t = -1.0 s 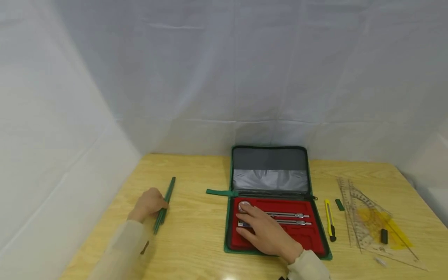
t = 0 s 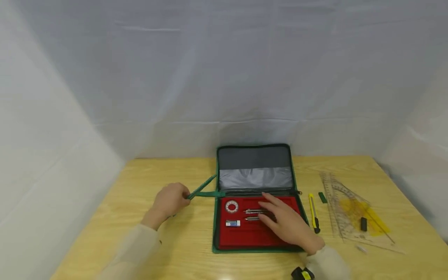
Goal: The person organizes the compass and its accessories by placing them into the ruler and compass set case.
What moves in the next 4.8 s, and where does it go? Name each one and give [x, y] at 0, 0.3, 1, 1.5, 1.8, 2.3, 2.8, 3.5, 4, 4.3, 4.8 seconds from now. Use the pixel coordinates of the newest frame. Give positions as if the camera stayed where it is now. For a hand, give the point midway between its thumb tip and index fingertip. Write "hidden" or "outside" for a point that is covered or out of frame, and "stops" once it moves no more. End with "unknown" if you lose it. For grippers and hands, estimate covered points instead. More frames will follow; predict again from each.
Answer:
green pencil: [193, 194] [222, 192] [260, 199] [263, 200] [265, 203] [263, 224] [266, 233] [258, 237] stops
green pencil: [195, 193] [223, 191] [261, 199] [264, 201] [266, 203] [262, 223] [261, 228] [183, 214] [177, 216] [178, 221] [178, 220]
green pencil: [193, 193] [222, 191] [260, 199] [263, 200] [265, 202] [261, 222] [260, 227] [182, 212] [177, 215] [176, 215] [175, 218]
left hand: [185, 199] [210, 197] [247, 197] [251, 198] [250, 202] [240, 221] [244, 226] [179, 216] [172, 217] [172, 218] [221, 239]
right hand: [252, 208] [265, 204] [285, 202] [291, 203] [292, 203] [287, 206] [287, 209] [273, 232] unknown

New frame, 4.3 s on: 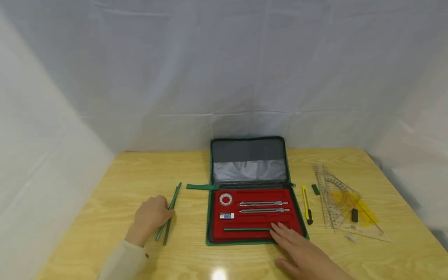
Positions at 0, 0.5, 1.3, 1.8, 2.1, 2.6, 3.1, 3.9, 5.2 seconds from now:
green pencil: [171, 215] [171, 215] [171, 215] [171, 215] [171, 215] [171, 215] [171, 215] [170, 214] [247, 215]
left hand: [165, 212] [215, 233] [233, 241] [234, 242] [234, 243] [209, 222] [161, 206] [164, 216] [231, 218]
right hand: [262, 241] [262, 243] [265, 237] [266, 236] [264, 236] [260, 224] [253, 219] [258, 219] [274, 218]

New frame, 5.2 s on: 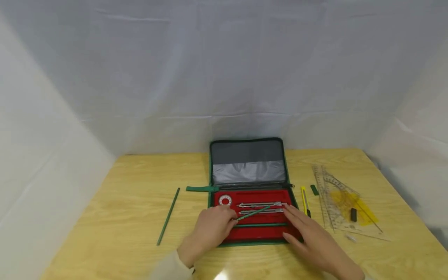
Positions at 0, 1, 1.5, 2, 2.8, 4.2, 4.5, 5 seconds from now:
green pencil: [247, 215] [257, 228] stops
left hand: [230, 219] [245, 227] [233, 243] [231, 251] [227, 246] [224, 243] [195, 226] [160, 225]
right hand: [274, 219] [275, 234] [273, 241] [269, 242] [268, 240] [269, 235] [268, 232] [263, 228]

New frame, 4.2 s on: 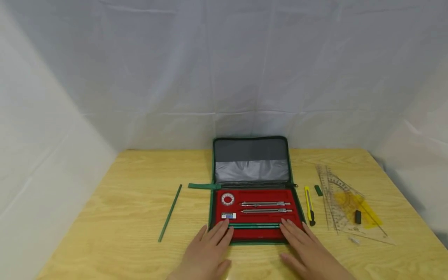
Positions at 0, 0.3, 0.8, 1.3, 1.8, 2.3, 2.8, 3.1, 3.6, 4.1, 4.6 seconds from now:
green pencil: [170, 213] [170, 213] [170, 213] [170, 212] [174, 205] [231, 210] [256, 231] stops
left hand: [225, 241] [197, 224] [161, 222] [159, 225] [164, 218] [208, 219] [234, 230] [236, 231] [236, 239] [237, 247] [240, 242]
right hand: [271, 235] [270, 232] [265, 228] [262, 228] [271, 223] [278, 222] [280, 228] [278, 233] [277, 240] [273, 244] [268, 240]

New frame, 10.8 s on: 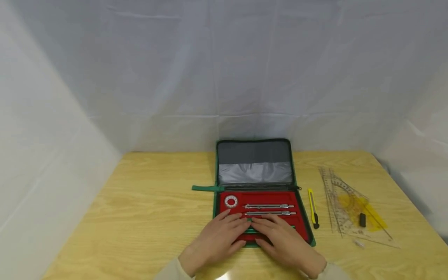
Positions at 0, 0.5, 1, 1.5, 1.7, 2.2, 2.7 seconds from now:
black pencil sharpener: [363, 220] [363, 220] [363, 220] [363, 220] [362, 217] [361, 216] [344, 204]
left hand: [242, 229] [244, 226] [251, 222] [262, 222] [265, 222] [264, 223] [255, 220]
right hand: [245, 229] [263, 220] [307, 210] [340, 205] [345, 207] [349, 217] [334, 206]

